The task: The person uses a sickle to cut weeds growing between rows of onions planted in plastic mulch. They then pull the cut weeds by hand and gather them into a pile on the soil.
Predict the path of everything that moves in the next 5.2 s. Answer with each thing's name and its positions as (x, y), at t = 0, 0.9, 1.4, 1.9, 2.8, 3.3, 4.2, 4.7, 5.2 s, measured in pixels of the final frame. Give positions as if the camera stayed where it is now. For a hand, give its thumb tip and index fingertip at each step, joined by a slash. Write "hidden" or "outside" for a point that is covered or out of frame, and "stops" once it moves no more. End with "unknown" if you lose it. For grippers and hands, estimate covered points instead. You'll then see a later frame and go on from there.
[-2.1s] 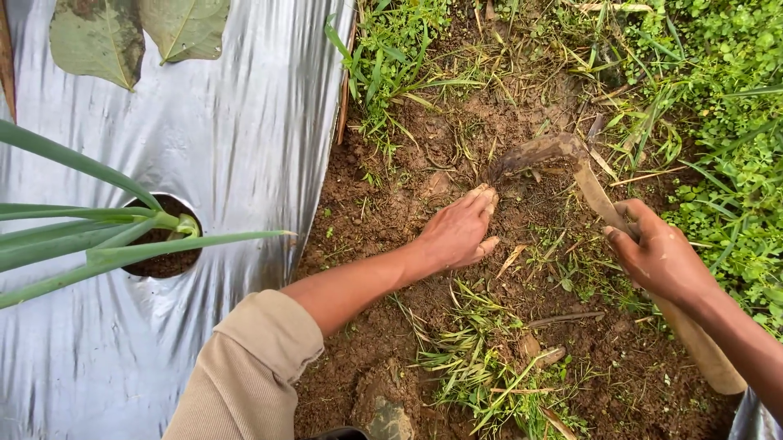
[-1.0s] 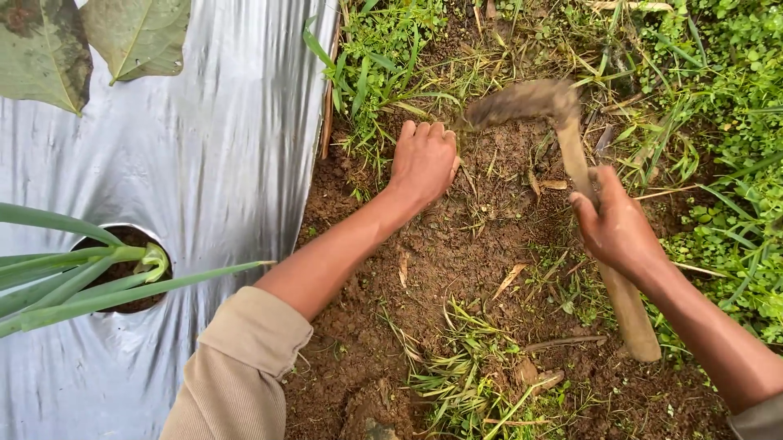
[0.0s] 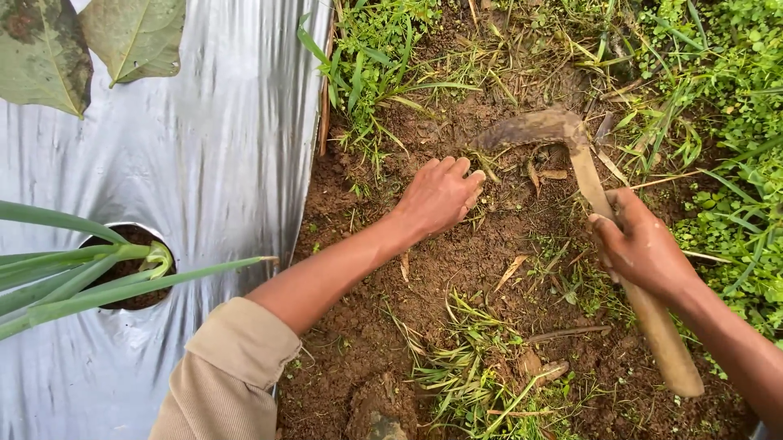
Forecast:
sickle with wooden handle: (592, 189) (592, 261) (687, 200) (608, 241) (580, 316) (663, 201) (634, 232) (651, 229) (656, 219)
left hand: (473, 194)/(479, 177) (497, 251)/(503, 213) (494, 261)/(484, 231) (485, 249)/(481, 225) (495, 317)/(490, 278) (498, 329)/(492, 295) (480, 318)/(481, 291) (479, 324)/(480, 302) (469, 313)/(475, 302)
right hand: (594, 217)/(594, 220) (596, 298)/(599, 303) (664, 234)/(669, 231) (602, 267)/(600, 266) (583, 348)/(582, 347) (641, 229)/(645, 227) (619, 263)/(625, 261) (638, 262)/(643, 261) (639, 251)/(651, 245)

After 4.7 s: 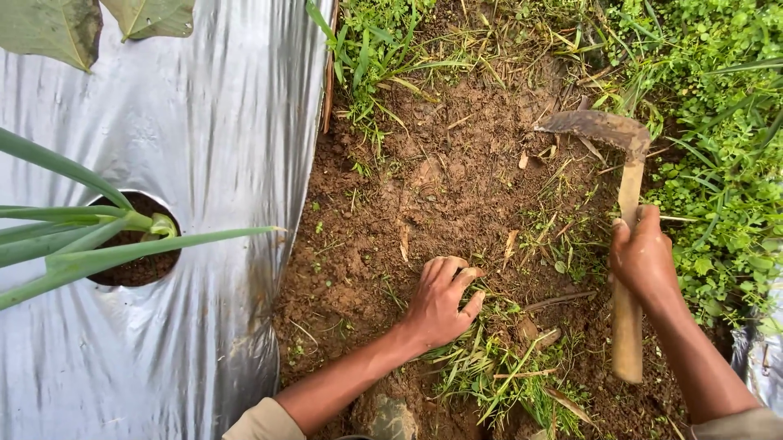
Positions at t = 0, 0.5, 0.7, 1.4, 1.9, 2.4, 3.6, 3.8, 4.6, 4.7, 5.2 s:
sickle with wooden handle: (630, 196) (636, 184) (634, 203) (611, 208) (581, 169) (643, 176) (609, 157) (657, 188) (540, 277) (547, 282) (562, 227)
muddy brown stick: hidden hidden hidden hidden (524, 99) (541, 88) (473, 104) (474, 142) (483, 200) stops
left hand: (481, 295)/(479, 276) (469, 288)/(475, 276) (472, 287)/(469, 272) (479, 305)/(479, 272) (475, 306)/(474, 277) (468, 311)/(469, 281) (468, 308)/(467, 288) (467, 310)/(467, 289) (471, 292)/(466, 260) (474, 293)/(465, 252) (466, 278)/(461, 239)
right hand: (621, 226)/(624, 225) (622, 214)/(632, 208) (613, 231)/(623, 228) (582, 241)/(594, 232) (561, 196)/(570, 192) (614, 201)/(628, 196) (588, 195)/(593, 183) (630, 225)/(642, 213) (548, 302)/(550, 293) (558, 313)/(558, 290) (563, 255)/(564, 256)

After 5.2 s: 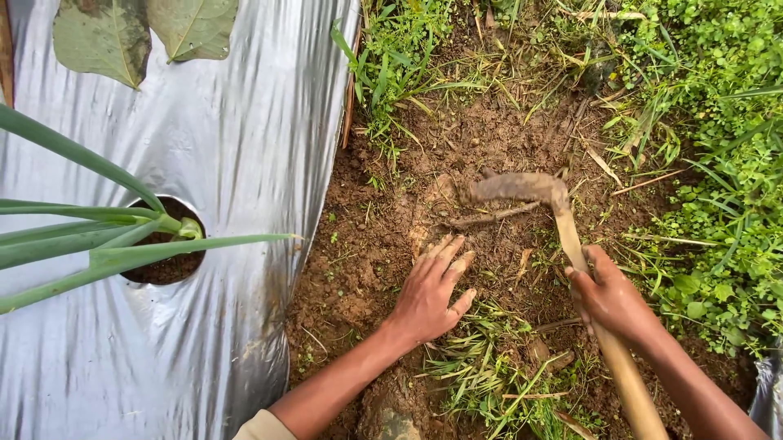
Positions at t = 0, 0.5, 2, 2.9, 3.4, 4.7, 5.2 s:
sickle with wooden handle: (571, 244) (590, 286) (581, 120) (560, 150) (550, 150) (622, 166) (585, 165)
muddy brown stick: (494, 216) (506, 284) (508, 290) stops
left hand: (473, 291)/(470, 252) (501, 333)/(490, 291) (495, 330)/(486, 298) (496, 330)/(489, 295) (495, 327)/(489, 296) (495, 308)/(484, 278) (497, 324)/(488, 292)
right hand: (572, 273)/(573, 274) (604, 317)/(594, 313) (564, 152)/(567, 139) (553, 178)/(558, 164) (550, 178)/(551, 168) (608, 194)/(610, 179) (579, 194)/(585, 174)

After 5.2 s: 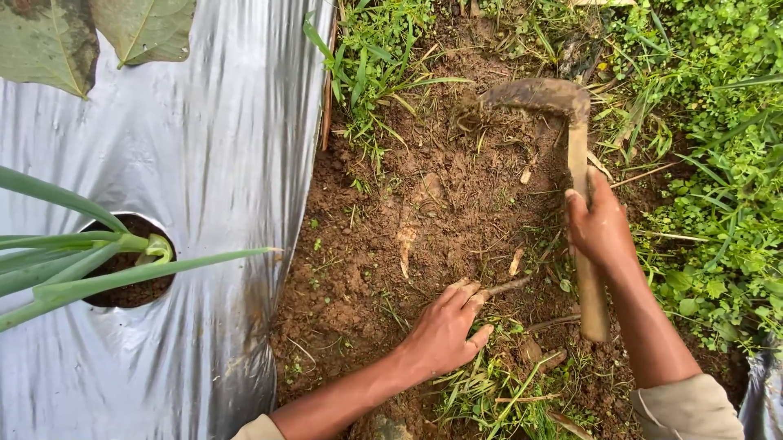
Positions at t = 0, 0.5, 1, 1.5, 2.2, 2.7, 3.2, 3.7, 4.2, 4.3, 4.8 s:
sickle with wooden handle: (577, 161) (566, 153) (558, 161) (562, 186) (572, 334) (583, 313) (548, 223) (561, 227) (630, 283) (638, 292) (546, 290)
short brown twig: hidden hidden hidden hidden hidden hidden hidden hidden (471, 249) (471, 253) (470, 266)
left hand: (491, 328)/(481, 294) (489, 328)/(479, 296) (487, 328)/(478, 295) (485, 327)/(476, 297) (495, 335)/(490, 286) (496, 336)/(478, 290) (479, 324)/(472, 298) (481, 322)/(474, 289) (456, 274)/(445, 237) (454, 273)/(444, 240) (462, 294)/(453, 268)
right hand: (572, 192)/(577, 171) (561, 189)/(573, 168) (552, 197)/(564, 173) (558, 219)/(562, 208) (585, 383)/(591, 341) (596, 356)/(594, 323) (545, 258)/(555, 234) (557, 259)/(566, 236) (631, 328)/(648, 293) (644, 331)/(656, 300) (563, 326)/(555, 305)

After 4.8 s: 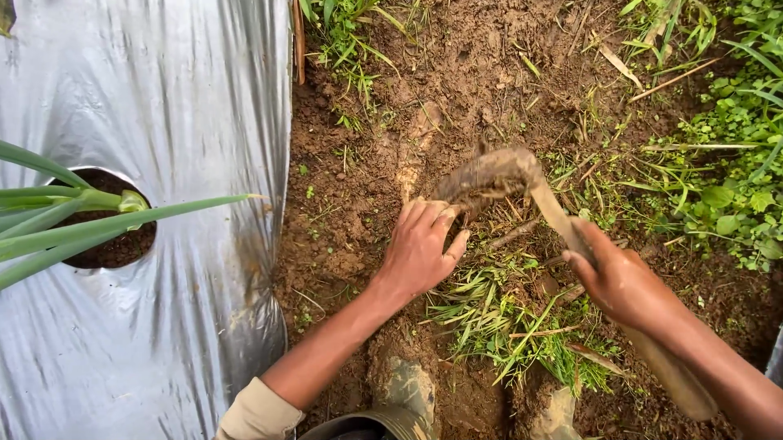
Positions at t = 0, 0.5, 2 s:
sickle with wooden handle: (559, 222) (594, 271) (615, 232)
short brown twig: (475, 204) (459, 226) (459, 226)
left hand: (467, 235)/(456, 208) (497, 292)/(487, 239) (476, 182)/(470, 155)
right hand: (578, 259)/(568, 238) (614, 318)/(613, 279) (625, 298)/(628, 241)

